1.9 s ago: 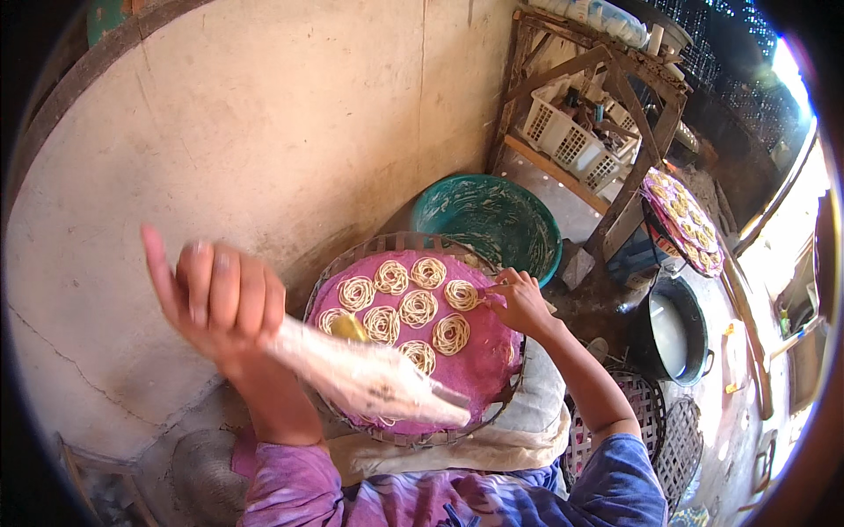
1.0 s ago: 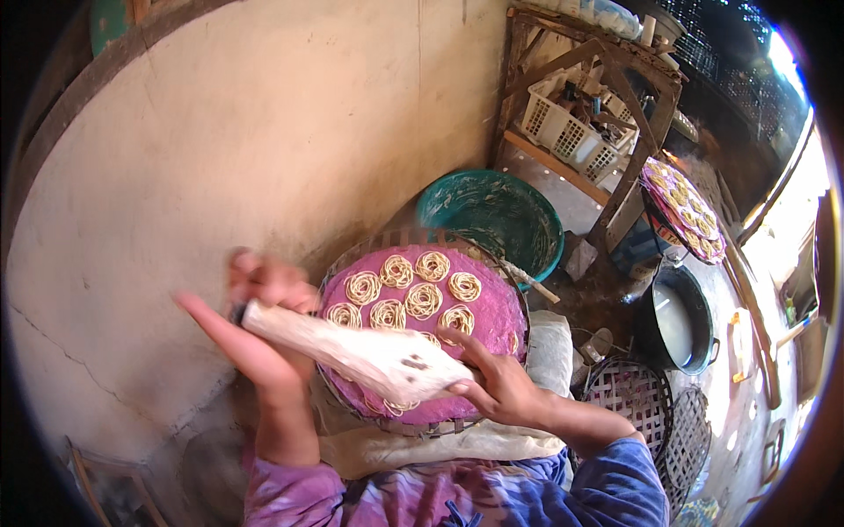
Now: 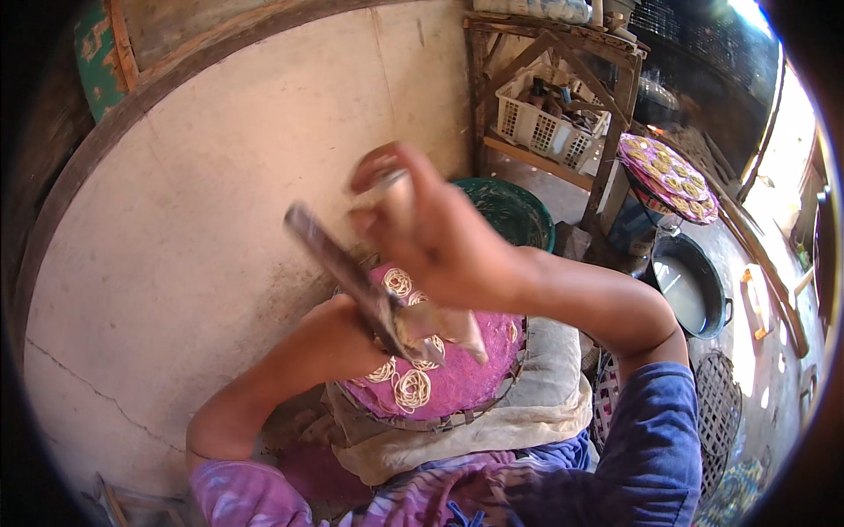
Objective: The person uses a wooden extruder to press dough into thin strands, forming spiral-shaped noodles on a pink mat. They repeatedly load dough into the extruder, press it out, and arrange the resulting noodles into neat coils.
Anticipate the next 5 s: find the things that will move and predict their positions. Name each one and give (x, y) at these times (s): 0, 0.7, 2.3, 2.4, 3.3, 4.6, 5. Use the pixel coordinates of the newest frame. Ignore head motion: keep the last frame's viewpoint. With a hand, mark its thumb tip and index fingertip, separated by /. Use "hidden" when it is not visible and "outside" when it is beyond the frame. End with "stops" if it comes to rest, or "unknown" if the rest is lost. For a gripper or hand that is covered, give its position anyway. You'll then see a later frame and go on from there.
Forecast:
wooden extruder plunger: (429, 310) (236, 361) (269, 365) (271, 362) (302, 249) (293, 282) (273, 313)
metal extruder barrel with handles: (389, 314) (153, 392) (203, 373) (210, 367) (373, 259) (387, 246) (380, 265)
wooden dough spatula: (512, 273) (512, 273) (512, 273) (512, 273) (523, 259) (488, 204) (407, 251)
left hand: (405, 344)/(399, 330) (164, 373)/(163, 356) (236, 350)/(222, 344) (245, 342)/(226, 336) (359, 239)/(350, 238) (394, 250)/(379, 239) (372, 267)/(353, 256)
right hand: (371, 226)/(368, 189) (429, 361)/(410, 358) (444, 383)/(432, 377) (449, 376)/(436, 369) (540, 263)/(542, 263) (551, 190)/(530, 182) (448, 273)/(424, 253)

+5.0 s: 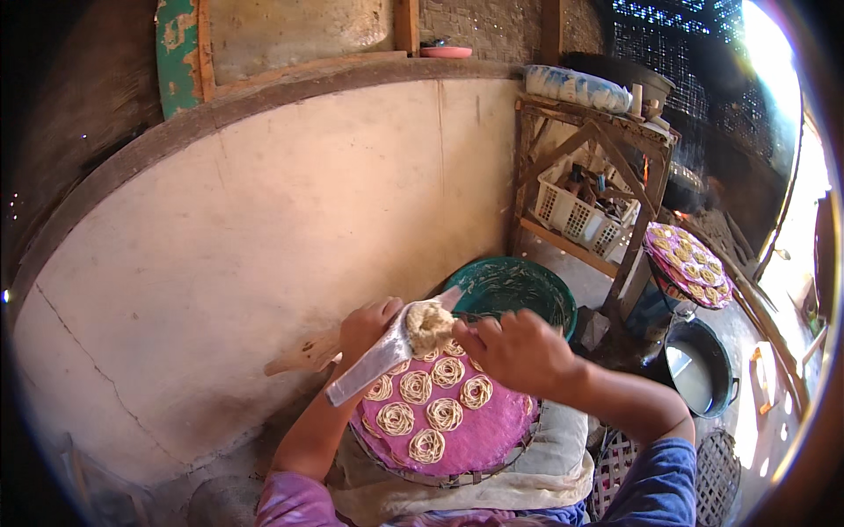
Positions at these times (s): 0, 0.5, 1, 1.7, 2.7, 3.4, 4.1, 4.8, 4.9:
wooden extruder plunger: (310, 353) (312, 354) (312, 362) hidden (295, 355) (461, 417) (522, 412) (582, 389) (563, 386)
metal extruder barrel with handles: (419, 329) (399, 323) (408, 339) (389, 332) (377, 290) (364, 323) (465, 445) (526, 433) (511, 420)
wooden dough spatula: (459, 323) (445, 322) (452, 337) (460, 343) (447, 310) (544, 350) stops
left hand: (411, 329)/(397, 317) (412, 329)/(393, 312) (417, 354)/(398, 330) (397, 339)/(387, 317) (382, 294)/(373, 284) (384, 336)/(379, 330) (493, 479)/(498, 462) (488, 273)/(550, 268) (471, 287)/(525, 291)
right hand: (486, 345)/(468, 326) (500, 326)/(477, 307) (498, 341)/(490, 324) (505, 353)/(493, 335) (484, 345)/(470, 348) (493, 388)/(441, 415) (524, 478)/(538, 392) (640, 412)/(538, 465) (618, 403)/(540, 448)

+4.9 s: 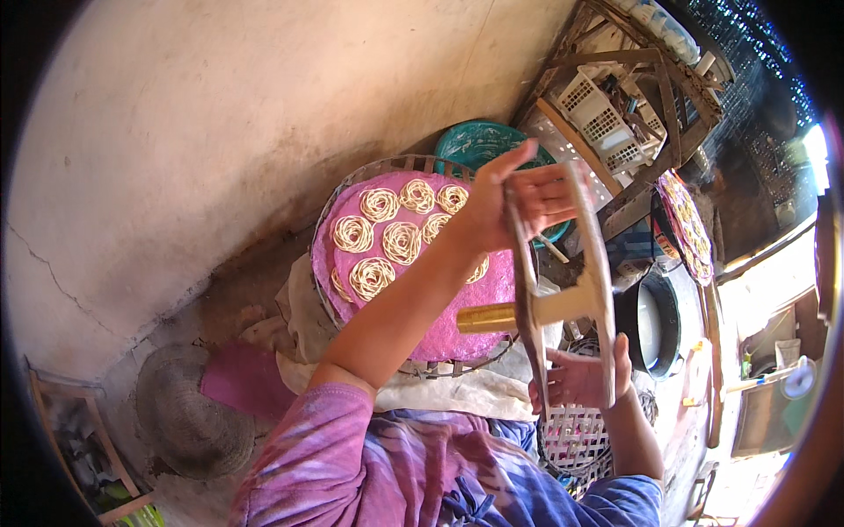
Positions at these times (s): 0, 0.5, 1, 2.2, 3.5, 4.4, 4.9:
wooden extruder plunger: (593, 292) (529, 263) (539, 280) (518, 256) (562, 257) (567, 269) (563, 248)
metal extruder barrel with handles: (525, 314) (490, 295) (499, 311) (476, 277) (529, 278) (538, 285) (527, 262)
left hand: (529, 137)/(580, 167) (420, 162)/(458, 153) (435, 170)/(470, 166) (377, 126)/(404, 113) (471, 154)/(498, 156) (493, 165)/(507, 171) (464, 124)/(480, 128)
right hand: (632, 332)/(534, 353) (576, 312)/(535, 328) (575, 330)/(547, 350) (486, 312)/(490, 278) (600, 282)/(572, 314) (585, 289)/(537, 296) (517, 294)/(515, 266)

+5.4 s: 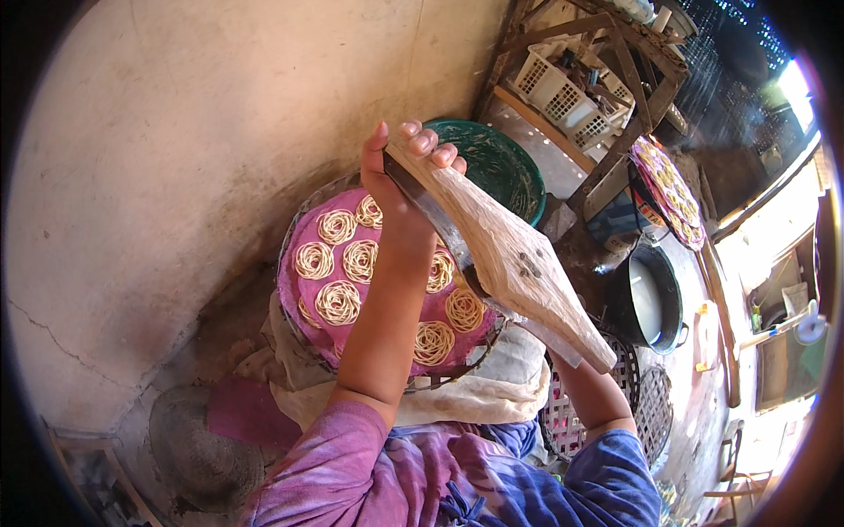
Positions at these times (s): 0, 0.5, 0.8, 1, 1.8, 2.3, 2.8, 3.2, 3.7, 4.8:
wooden extruder plunger: (514, 263) (515, 269) (539, 216) (530, 214) (499, 229) (508, 238) (519, 238) (529, 202) (521, 210) (504, 193)
metal extruder barrel with handles: (472, 274) (472, 275) (499, 236) (496, 232) (450, 240) (459, 248) (473, 250) (502, 227) (505, 239) (500, 219)
left hand: (375, 126)/(397, 135) (382, 125)/(404, 135) (413, 83)/(462, 98) (412, 95)/(455, 106) (332, 74)/(366, 88) (347, 76)/(385, 92) (367, 81)/(403, 95) (426, 112)/(456, 121) (428, 129)/(447, 135) (389, 118)/(398, 125)
right hand: (490, 279)/(495, 243) (492, 311)/(501, 267) (584, 236)/(532, 265) (568, 226)/(530, 257) (503, 293)/(501, 268) (485, 275)/(480, 248) (497, 297)/(500, 265) (576, 221)/(548, 260) (564, 222)/(556, 272) (495, 272)/(483, 248)

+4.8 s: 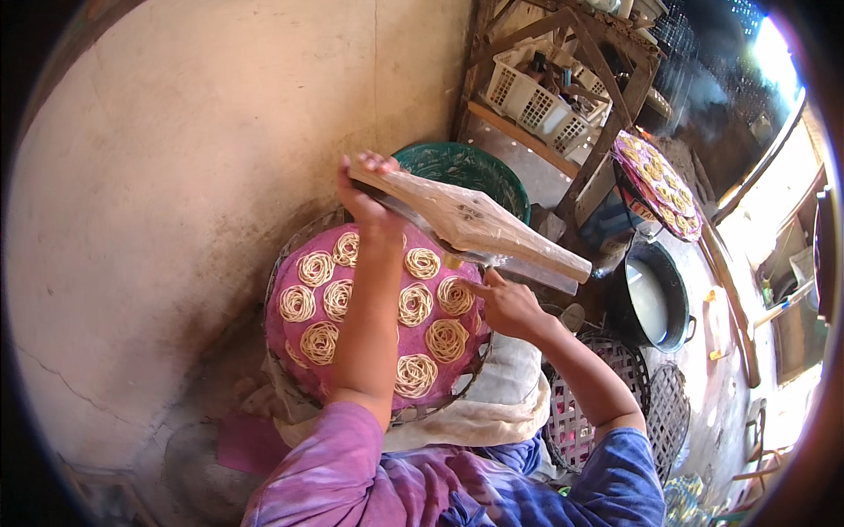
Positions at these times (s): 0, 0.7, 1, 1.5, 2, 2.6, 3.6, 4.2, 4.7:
wooden extruder plunger: (468, 220) (243, 432) (277, 433) hidden hidden hidden hidden hidden hidden
metal extruder barrel with handles: (459, 252) (223, 446) (232, 439) (232, 439) hidden hidden hidden hidden hidden
pink mat with noodle coils: (382, 314) (374, 315) (376, 314) (380, 314) (382, 309) (643, 339) (594, 405) stops
small blue plastic cup: hidden hidden hidden hidden hidden hidden (586, 485) (571, 492) (555, 497)
left hand: (347, 159)/(356, 164) (187, 367)/(208, 384) (227, 356)/(231, 359) (278, 321)/(267, 315) (265, 319)/(258, 322) (566, 290)/(561, 286) (558, 356)/(556, 351) (584, 367)/(586, 361) (536, 450)/(544, 447)
right hand: (479, 296)/(464, 273) (480, 270)/(483, 263) (480, 269)/(484, 265) (489, 263)/(492, 264) (477, 274)/(477, 273) (684, 381)/(681, 379) (625, 457)/(624, 457) (582, 481)/(589, 475) (557, 499)/(561, 489)

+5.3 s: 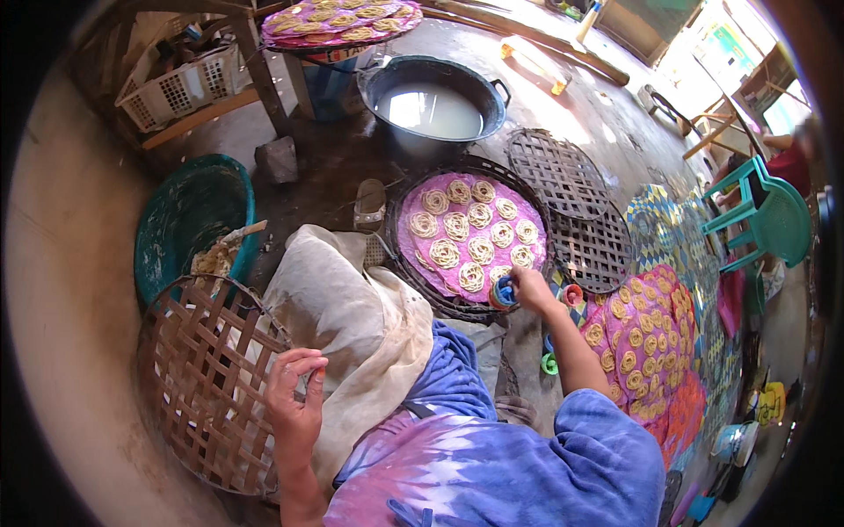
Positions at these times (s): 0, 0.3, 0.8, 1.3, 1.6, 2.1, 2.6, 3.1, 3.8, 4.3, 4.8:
dark woven bamboo tray: (558, 174) (558, 174) (558, 174) (558, 174) (558, 174) (558, 174) (576, 168) (611, 201) (490, 233) (474, 233) (469, 234)
small blue plastic cup: (505, 291) (492, 285) (413, 197) (513, 183) (528, 187) (554, 289) (554, 289) (554, 289) hidden hidden hidden
left hand: (321, 372)/(320, 364) (283, 383)/(283, 377) (257, 376)/(256, 370) (243, 363)/(241, 357) (247, 345)/(245, 338) (250, 310)/(250, 300) unknown
right hand: (515, 282)/(516, 279) (500, 273)/(500, 270) (424, 191)/(427, 187) (525, 191)/(528, 189) (534, 198)/(539, 199) (571, 253)/(568, 255) (576, 201)/(578, 203) (609, 265)/(605, 260) (541, 291)/(538, 284) (526, 283)/(530, 281) (516, 260)/(521, 265)

